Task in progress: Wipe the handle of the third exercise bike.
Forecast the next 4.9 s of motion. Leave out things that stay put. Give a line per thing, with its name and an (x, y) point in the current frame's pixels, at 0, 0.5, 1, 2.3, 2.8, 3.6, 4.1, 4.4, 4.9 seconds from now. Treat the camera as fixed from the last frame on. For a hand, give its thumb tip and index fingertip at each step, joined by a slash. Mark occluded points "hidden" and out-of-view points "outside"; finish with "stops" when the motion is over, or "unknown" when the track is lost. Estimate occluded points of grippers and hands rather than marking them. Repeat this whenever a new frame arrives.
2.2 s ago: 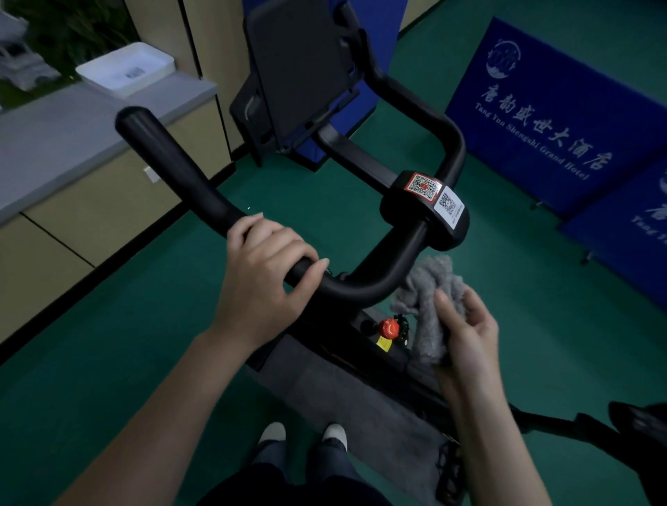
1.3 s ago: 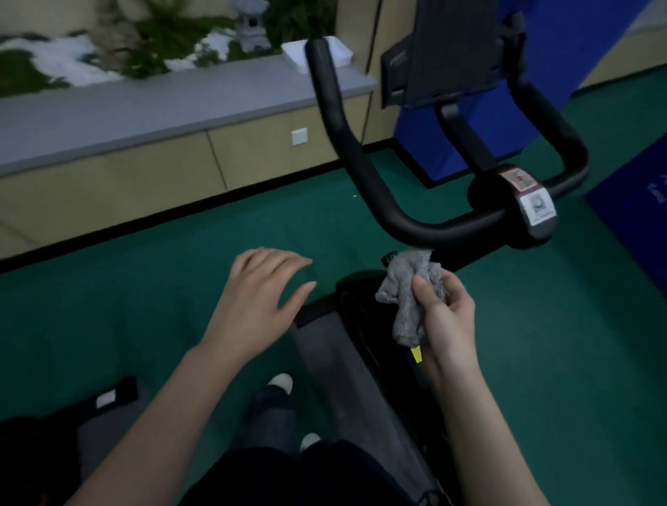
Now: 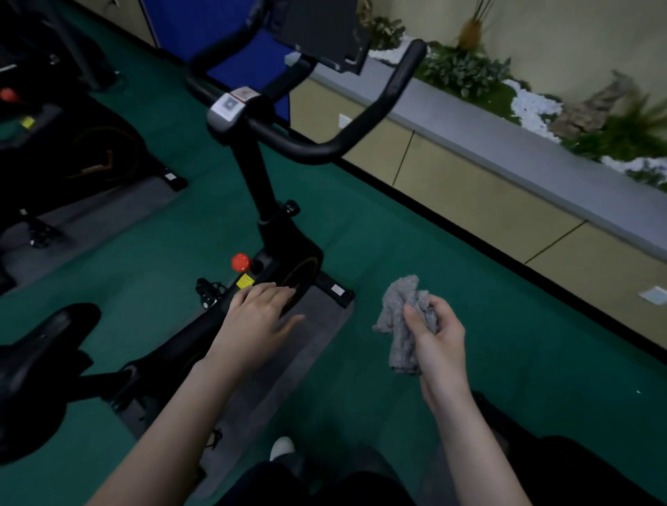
gray cleaning cloth: (402, 318) (352, 255) (295, 219) (277, 123) (261, 117) (260, 130) (253, 171) (245, 167) (244, 161)
left hand: (304, 312)/(296, 283) (259, 262)/(251, 241) (229, 237)/(219, 218) (242, 109)/(247, 94) stops
right hand: (405, 305)/(409, 294) (350, 245)/(349, 236) (292, 209)/(295, 198) (274, 116)/(271, 118) (256, 120)/(258, 111) (261, 144)/(257, 125) (257, 157)/(270, 159) (247, 149)/(254, 149) (249, 149)/(256, 142)

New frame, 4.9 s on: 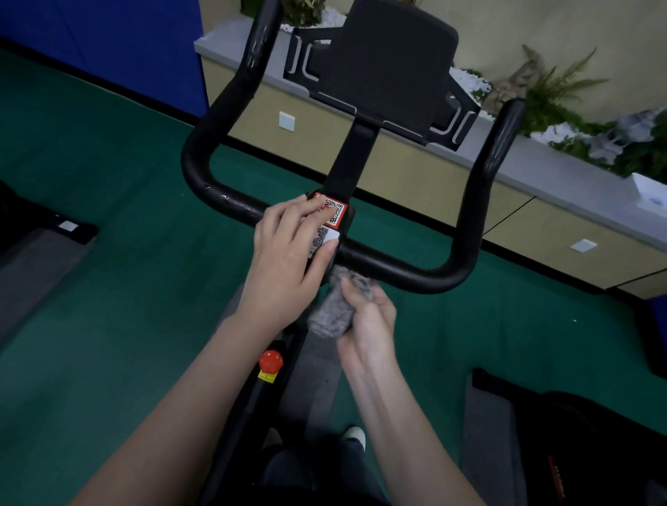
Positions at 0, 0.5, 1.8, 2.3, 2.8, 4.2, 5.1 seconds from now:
gray cleaning cloth: (338, 303) (373, 316) (429, 257) (427, 255) (439, 269) (424, 303) (456, 235)
left hand: (330, 236)/(329, 209) (331, 237)/(329, 209) (367, 261)/(354, 241) (368, 260)/(353, 240) (367, 259)/(353, 238) (371, 263)/(353, 239) (425, 275)/(397, 256)
right hand: (337, 282)/(346, 271) (378, 298)/(376, 289) (449, 254)/(413, 257) (447, 254)/(416, 252) (443, 286)/(448, 257) (431, 286)/(436, 279) (452, 234)/(443, 224)

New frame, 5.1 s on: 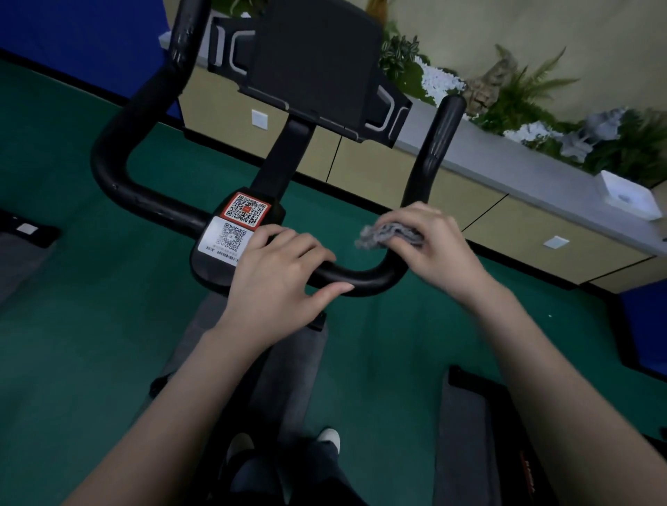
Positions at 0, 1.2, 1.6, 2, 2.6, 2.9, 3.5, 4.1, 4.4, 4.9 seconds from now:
gray cleaning cloth: (389, 235) (394, 215) (431, 231) (430, 231) (424, 229) (418, 231) (442, 208) (394, 199) (382, 206) (391, 194)
left hand: (351, 277)/(326, 257) (364, 270)/(336, 253) (393, 284)/(372, 266) (398, 282)/(380, 267) (414, 266)/(382, 248) (428, 248)/(402, 223) (425, 248)/(399, 228) (421, 247)/(391, 235) (423, 244)/(392, 225) (425, 245)/(392, 219)
right hand: (384, 234)/(376, 224) (410, 223)/(392, 206) (430, 234)/(439, 218) (428, 232)/(439, 220) (421, 228)/(425, 218) (413, 224)/(408, 216) (438, 206)/(447, 194) (394, 203)/(377, 200) (382, 217)/(371, 221) (395, 187)/(381, 197)

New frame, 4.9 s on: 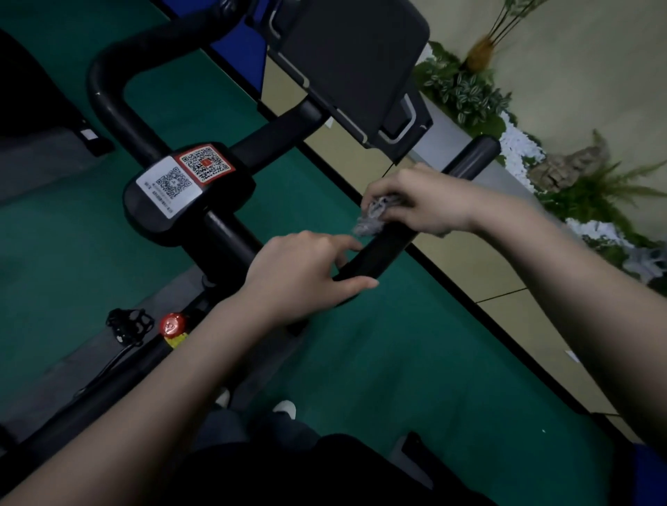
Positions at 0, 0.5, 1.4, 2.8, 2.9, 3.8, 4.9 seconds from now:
gray cleaning cloth: (377, 213) (418, 212) (430, 237) (449, 213) (462, 197) (436, 170) (442, 153)
left hand: (380, 279)/(366, 239) (386, 280)/(369, 241) (403, 259)/(377, 226) (411, 243)/(406, 209) stops
right hand: (384, 208)/(366, 213) (420, 232)/(421, 201) (432, 233)/(446, 223) (443, 208)/(456, 202) (449, 198)/(467, 185) (437, 170)/(432, 157) (435, 148)/(426, 142)

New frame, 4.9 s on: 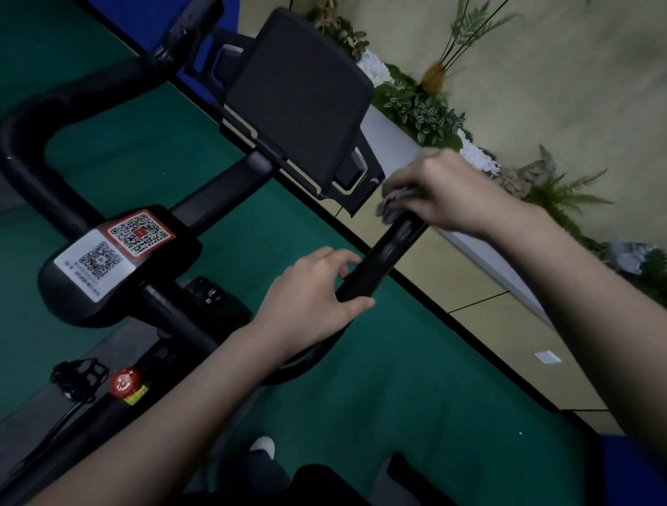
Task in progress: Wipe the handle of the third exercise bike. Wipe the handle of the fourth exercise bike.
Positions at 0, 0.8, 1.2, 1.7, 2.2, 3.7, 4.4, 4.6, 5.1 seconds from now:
gray cleaning cloth: (397, 201) (445, 224) (416, 249) (395, 282) (412, 314) outside (558, 363) (539, 323) (538, 250)
left hand: (375, 297)/(365, 257) (395, 259)/(394, 220) (392, 261)/(394, 222) (392, 262)/(398, 224) (384, 270)/(390, 235) (464, 486)/(459, 434) (460, 344)/(442, 316) (442, 322)/(419, 300) (466, 270)/(445, 255)
right hand: (390, 197)/(381, 190) (453, 212)/(450, 196) (418, 234)/(414, 217) (394, 266)/(395, 248) (418, 308)/(423, 296) outside (559, 358)/(560, 349) (541, 319)/(539, 311) (538, 245)/(539, 237)

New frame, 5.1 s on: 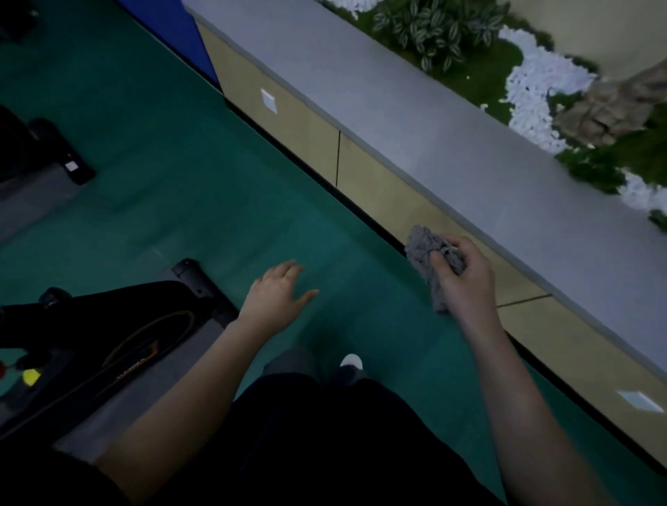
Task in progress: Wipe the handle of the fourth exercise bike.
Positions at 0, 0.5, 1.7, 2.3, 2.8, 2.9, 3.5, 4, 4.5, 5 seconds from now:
gray cleaning cloth: (430, 261) (346, 158) outside outside outside outside outside outside outside outside
left hand: (315, 287)/(300, 260) (282, 216)/(266, 203) (147, 88)/(130, 99) (52, 80)/(37, 97) outside outside outside outside outside outside
right hand: (433, 250)/(433, 236) (346, 152)/(342, 140) outside outside outside outside outside outside outside outside

